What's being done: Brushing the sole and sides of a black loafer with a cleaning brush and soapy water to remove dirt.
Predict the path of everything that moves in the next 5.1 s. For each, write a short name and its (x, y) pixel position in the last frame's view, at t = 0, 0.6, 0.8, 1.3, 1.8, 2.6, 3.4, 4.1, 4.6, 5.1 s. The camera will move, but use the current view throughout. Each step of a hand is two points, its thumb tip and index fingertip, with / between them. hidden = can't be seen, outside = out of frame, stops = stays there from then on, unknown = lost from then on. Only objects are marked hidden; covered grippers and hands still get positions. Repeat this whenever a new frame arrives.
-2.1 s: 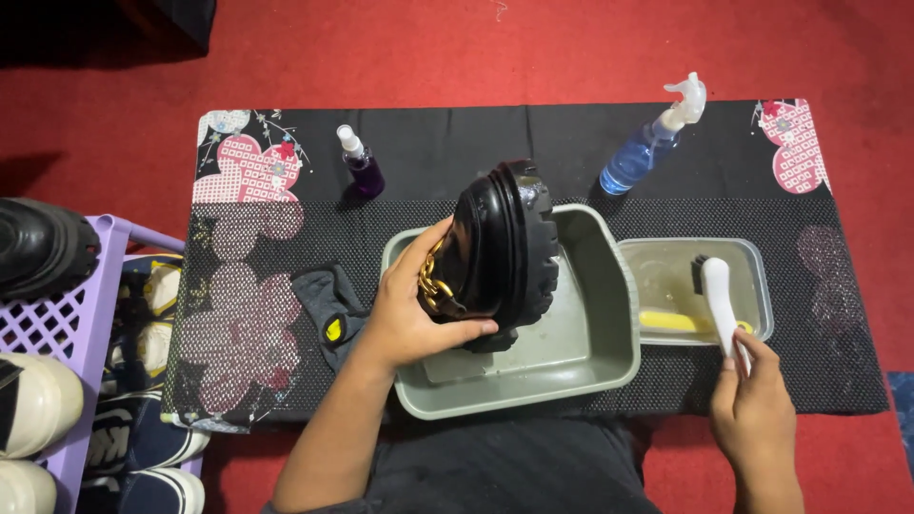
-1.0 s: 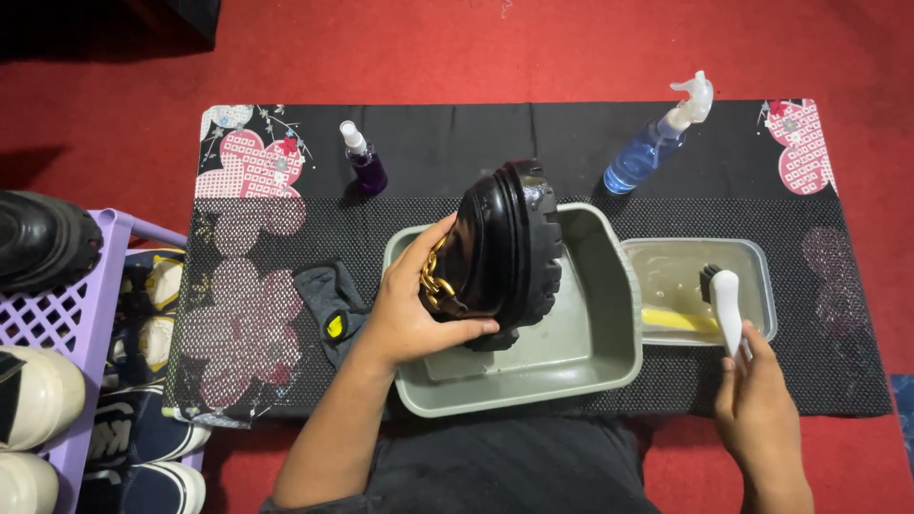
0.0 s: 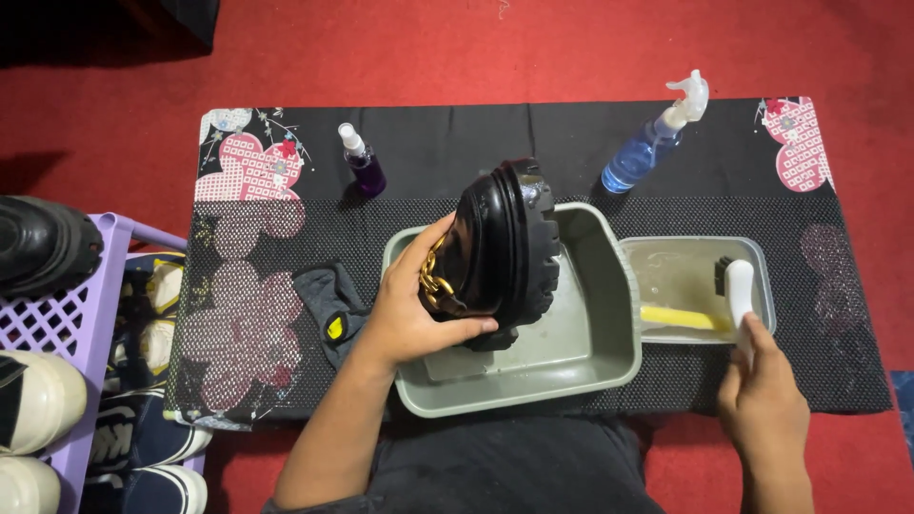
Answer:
black loafer with gold chain: (497, 251) (506, 263) (504, 259) (507, 261) (510, 264) (508, 253) (503, 248) stops
white cleaning brush: (740, 303) (707, 269) (661, 235) (644, 251) (657, 269) (640, 272) (625, 286) (628, 268) (630, 272) (613, 312)
left hand: (492, 326)/(452, 216) (495, 337)/(464, 224) (494, 335)/(460, 220) (495, 333)/(465, 225) (499, 337)/(473, 227) (495, 324)/(466, 219) (494, 318)/(459, 213) stops
right hand: (734, 362)/(752, 317) (736, 316)/(745, 276) (719, 274)/(701, 230) (704, 284)/(679, 251) (714, 299)/(688, 274) (696, 287)/(667, 276) (678, 292)/(652, 297) (700, 272)/(657, 274) (695, 281)/(657, 278) (691, 335)/(642, 317)

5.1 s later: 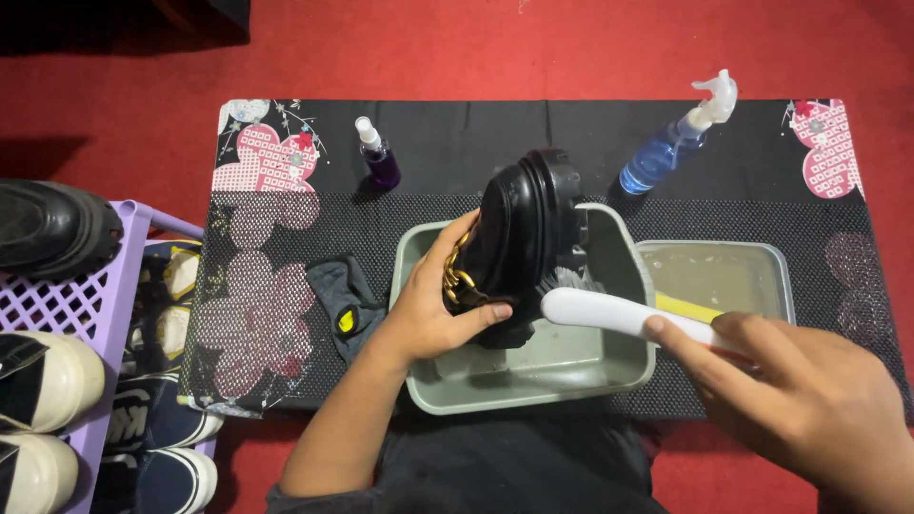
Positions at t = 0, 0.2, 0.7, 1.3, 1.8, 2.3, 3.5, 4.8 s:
black loafer with gold chain: (521, 246) (525, 246) (520, 247) (528, 252) (520, 248) (523, 249) (537, 258) (506, 233)
white cleaning brush: (628, 317) (647, 273) (629, 280) (655, 251) (636, 311) (647, 211) (665, 235) (608, 297)
left hand: (507, 310)/(478, 211) (512, 311)/(485, 213) (506, 307)/(478, 212) (514, 316)/(487, 216) (506, 310)/(479, 212) (505, 312)/(484, 215) (516, 327)/(498, 229) (501, 283)/(464, 199)
right hand: (710, 343)/(659, 323) (715, 304)/(682, 280) (728, 317)/(667, 288) (748, 278)/(690, 256) (728, 335)/(668, 321) (702, 231)/(678, 209) (726, 270)/(708, 238) (662, 317)/(636, 308)

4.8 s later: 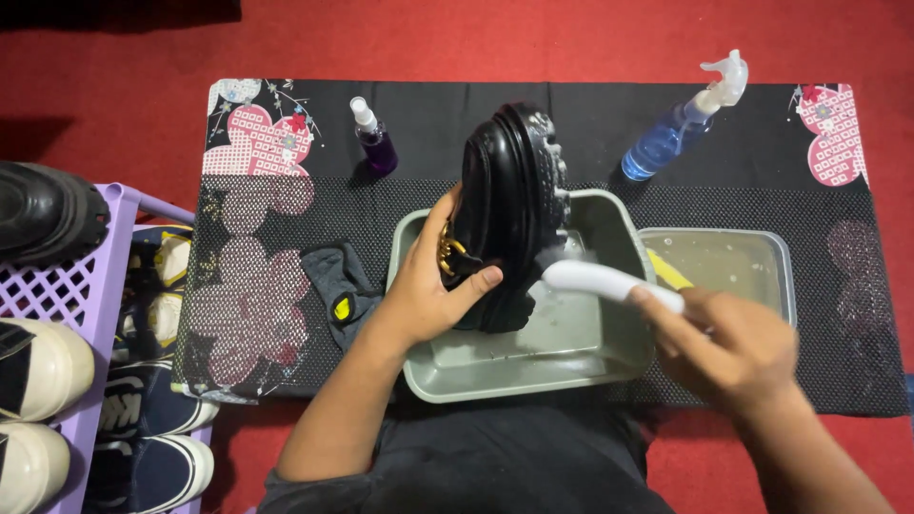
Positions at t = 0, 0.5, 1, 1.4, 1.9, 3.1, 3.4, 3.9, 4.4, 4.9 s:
black loafer with gold chain: (506, 217) (512, 220) (511, 219) (510, 217) (511, 217) (505, 214) (505, 215) (509, 218) (530, 233) (532, 236)
white cleaning brush: (608, 283) (611, 287) (609, 286) (602, 278) (620, 254) (562, 322) (588, 291) (618, 273) (663, 182) (651, 238)
left hand: (500, 268)/(462, 181) (508, 280)/(465, 185) (508, 283)/(462, 189) (502, 273)/(464, 185) (504, 274)/(464, 187) (492, 257)/(464, 182) (498, 264)/(461, 182) (500, 273)/(465, 187) (506, 295)/(483, 203) (506, 293)/(485, 201)
right hand: (663, 304)/(637, 295) (688, 309)/(640, 297) (700, 304)/(643, 289) (675, 298)/(632, 288) (693, 280)/(653, 263) (625, 324)/(581, 319) (659, 302)/(620, 297) (688, 282)/(648, 276) (715, 200)/(701, 181) (686, 255)/(686, 246)

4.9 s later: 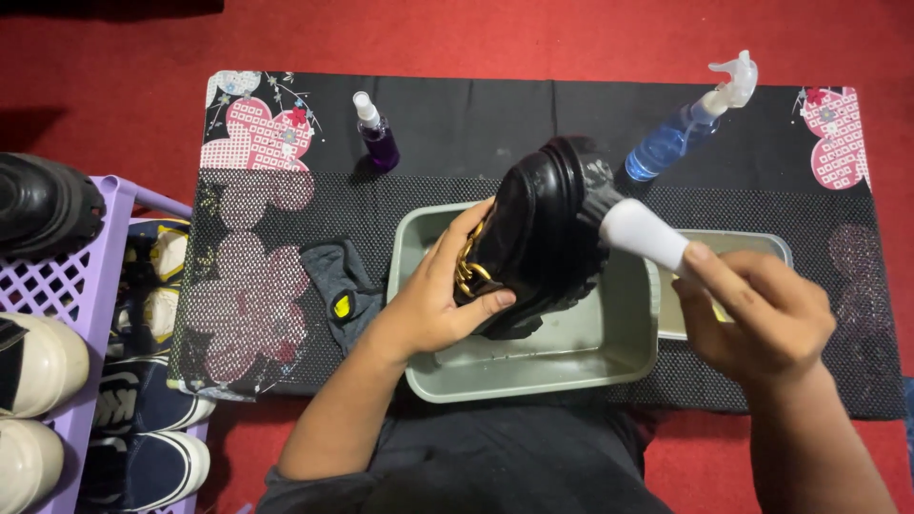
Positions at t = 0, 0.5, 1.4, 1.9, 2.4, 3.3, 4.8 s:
black loafer with gold chain: (537, 237) (515, 218) (499, 208) stops
white cleaning brush: (657, 241) (604, 291) (564, 316) (588, 282) (568, 310) (586, 281) (605, 258)
left hand: (510, 294)/(490, 201) (504, 265)/(473, 181) (498, 248)/(460, 171) (503, 254)/(455, 172) (500, 253)/(455, 172) (499, 250)/(456, 172) (496, 246)/(455, 171)
right hand: (692, 259)/(693, 250) (649, 305)/(632, 299) (621, 337)/(591, 319) (649, 304)/(616, 287) (630, 335)/(594, 308) (658, 299)/(615, 283) (663, 282)/(639, 263)

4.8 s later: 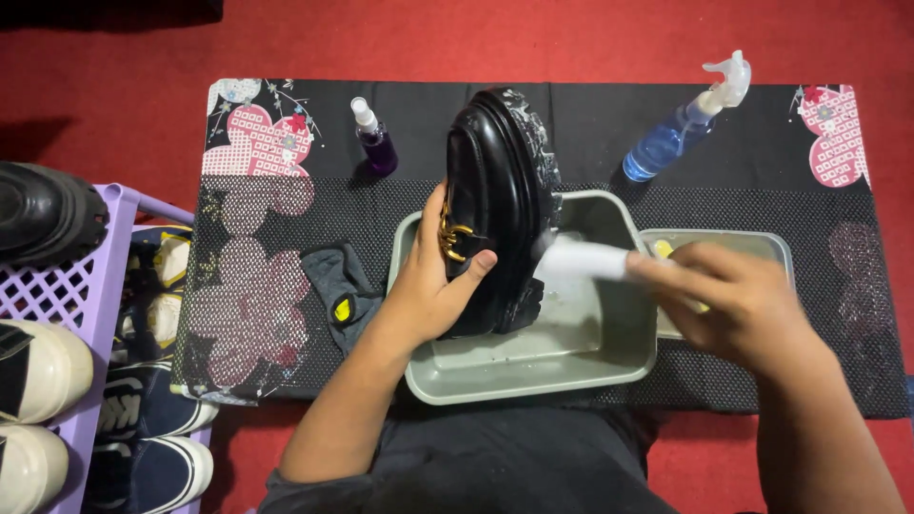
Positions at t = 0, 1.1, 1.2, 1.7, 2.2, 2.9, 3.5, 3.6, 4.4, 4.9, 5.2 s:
black loafer with gold chain: (497, 211) (513, 225) (517, 227) (519, 231) (498, 218) (496, 217) (495, 220) (496, 221) (498, 220) (497, 220) (505, 223)
white cleaning brush: (600, 260) (642, 202) (644, 181) (637, 141) (595, 238) (607, 229) (572, 120) (568, 110) (609, 217) (642, 237) (605, 252)
left hand: (491, 250)/(449, 176) (497, 269)/(478, 189) (498, 273)/(481, 191) (498, 277)/(476, 191) (489, 254)/(461, 178) (489, 250)/(464, 176) (488, 250)/(456, 180) (487, 252)/(458, 182) (490, 254)/(465, 184) (491, 254)/(465, 182) (502, 253)/(472, 178)
right hand: (659, 282)/(634, 264) (691, 223)/(680, 193) (700, 200)/(682, 174) (692, 184)/(680, 141) (638, 273)/(632, 247) (653, 255)/(643, 235) (627, 163)/(623, 130) (625, 140)/(634, 147) (630, 259)/(629, 220) (644, 282)/(659, 249) (624, 294)/(634, 258)

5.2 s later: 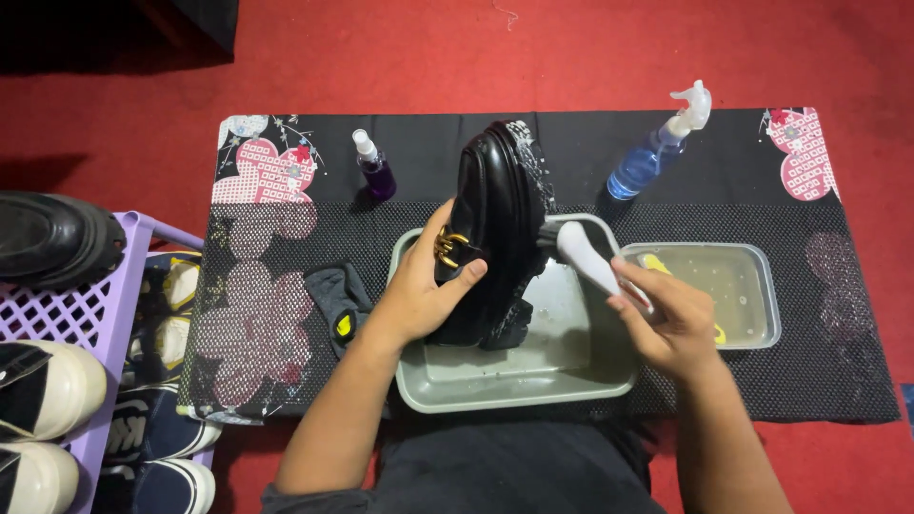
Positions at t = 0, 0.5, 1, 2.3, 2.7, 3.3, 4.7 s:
white cleaning brush: (590, 261) (560, 319) (555, 329) (576, 284) (586, 209) (572, 205) (544, 140)
right hand: (609, 300)/(617, 266) (606, 328)/(586, 318) (604, 341)/(578, 327) (624, 302)/(608, 282) (635, 223)/(622, 207) (620, 240)/(611, 215) (596, 177)/(594, 165)

